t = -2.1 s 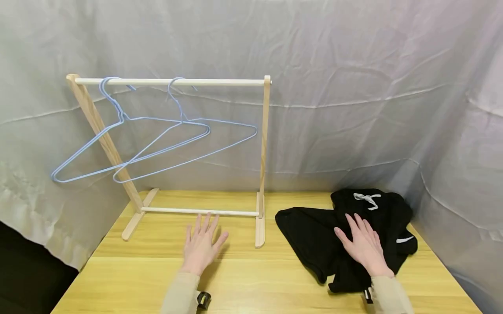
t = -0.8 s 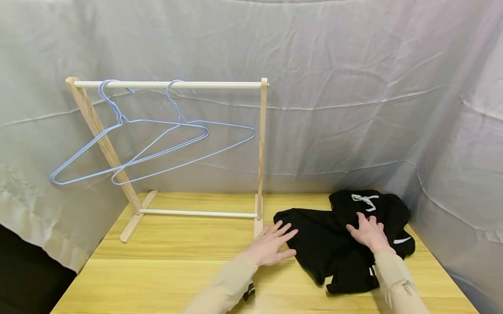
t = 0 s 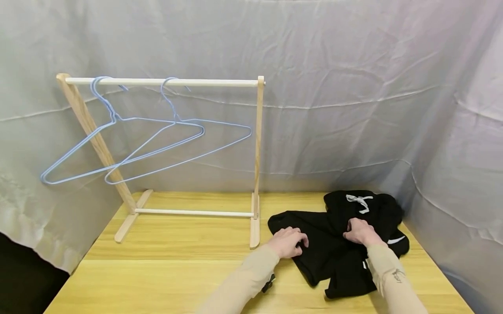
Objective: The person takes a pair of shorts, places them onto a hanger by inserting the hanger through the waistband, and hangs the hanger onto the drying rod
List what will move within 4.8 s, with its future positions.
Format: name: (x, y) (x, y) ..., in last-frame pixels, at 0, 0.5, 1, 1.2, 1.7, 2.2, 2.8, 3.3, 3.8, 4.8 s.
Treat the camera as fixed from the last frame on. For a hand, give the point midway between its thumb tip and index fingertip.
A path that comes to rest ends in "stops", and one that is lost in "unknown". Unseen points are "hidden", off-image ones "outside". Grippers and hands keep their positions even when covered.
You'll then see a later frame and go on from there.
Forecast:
black shorts with white drawstring: (340, 240) (337, 244) (325, 246) (307, 250) (304, 246) (305, 246) (300, 245) (262, 241) (252, 260) (254, 259)
left hand: (304, 249) (298, 241) (255, 215) (233, 212) (236, 228) (264, 231) (256, 217) (208, 209) (216, 222) (245, 227)
right hand: (349, 233) (341, 231) (311, 219) (293, 228) (335, 216) (356, 217) (352, 208) (325, 215) (315, 231) (305, 239)

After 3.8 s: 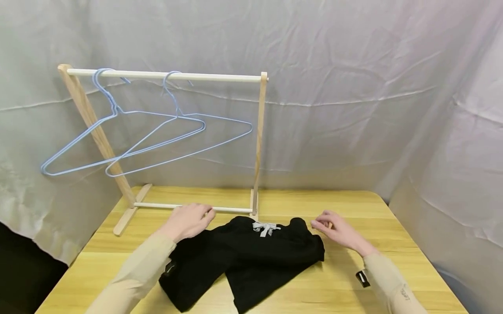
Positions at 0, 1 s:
left hand: (216, 217) (244, 223)
right hand: (313, 227) (303, 235)

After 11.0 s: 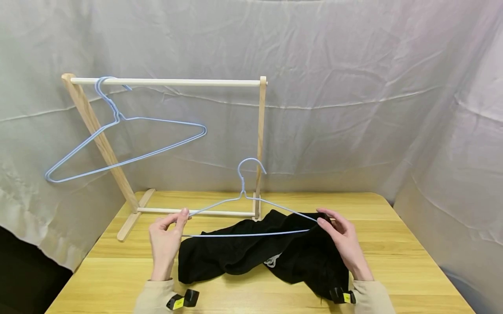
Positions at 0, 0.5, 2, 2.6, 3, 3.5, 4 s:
light blue wire hanger: (244, 208) (253, 210) (270, 218) (282, 223) (287, 225) (290, 229) (312, 215)
left hand: (190, 213) (197, 213) (215, 217) (229, 222) (236, 224) (236, 220) (262, 249)
right hand: (319, 215) (320, 213) (320, 213) (317, 214) (303, 219) (300, 223) (322, 213)

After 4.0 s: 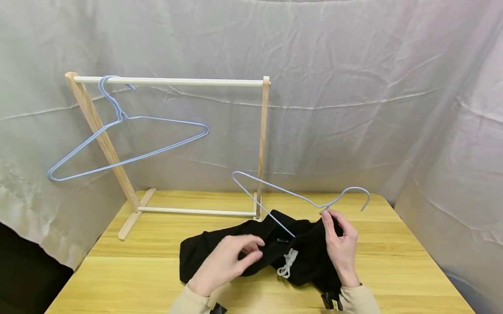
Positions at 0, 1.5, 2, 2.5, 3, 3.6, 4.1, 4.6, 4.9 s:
black shorts with white drawstring: (275, 251) (274, 248) (271, 247) (268, 247) (268, 249) (269, 257) stops
light blue wire hanger: (314, 215) (318, 215) (313, 220) (309, 224) (307, 229) (295, 238) (282, 242) (280, 238) (275, 234)
left hand: (264, 249) (237, 261) (229, 238) (218, 223) (218, 225) (230, 227) (256, 243) (249, 239) (243, 236)
right hand: (324, 213) (330, 212) (326, 217) (322, 220) (319, 225) (304, 231) (290, 234) (294, 232) (299, 228)

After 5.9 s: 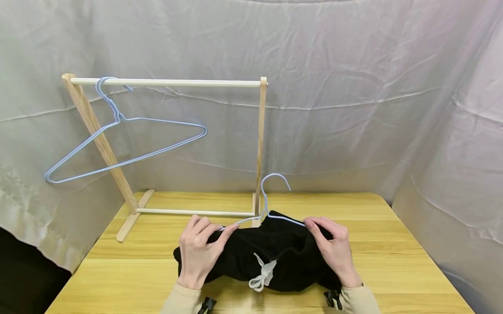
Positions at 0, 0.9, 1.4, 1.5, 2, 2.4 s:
black shorts with white drawstring: (263, 255) (262, 253) (263, 255) (263, 254) (260, 252) (254, 236)
light blue wire hanger: (266, 227) (262, 224) (262, 225) (262, 225) (249, 216) (238, 192)
left hand: (232, 229) (227, 227) (231, 226) (236, 223) (245, 213) (235, 190)
right hand: (307, 223) (309, 221) (309, 222) (309, 221) (292, 195) (275, 127)

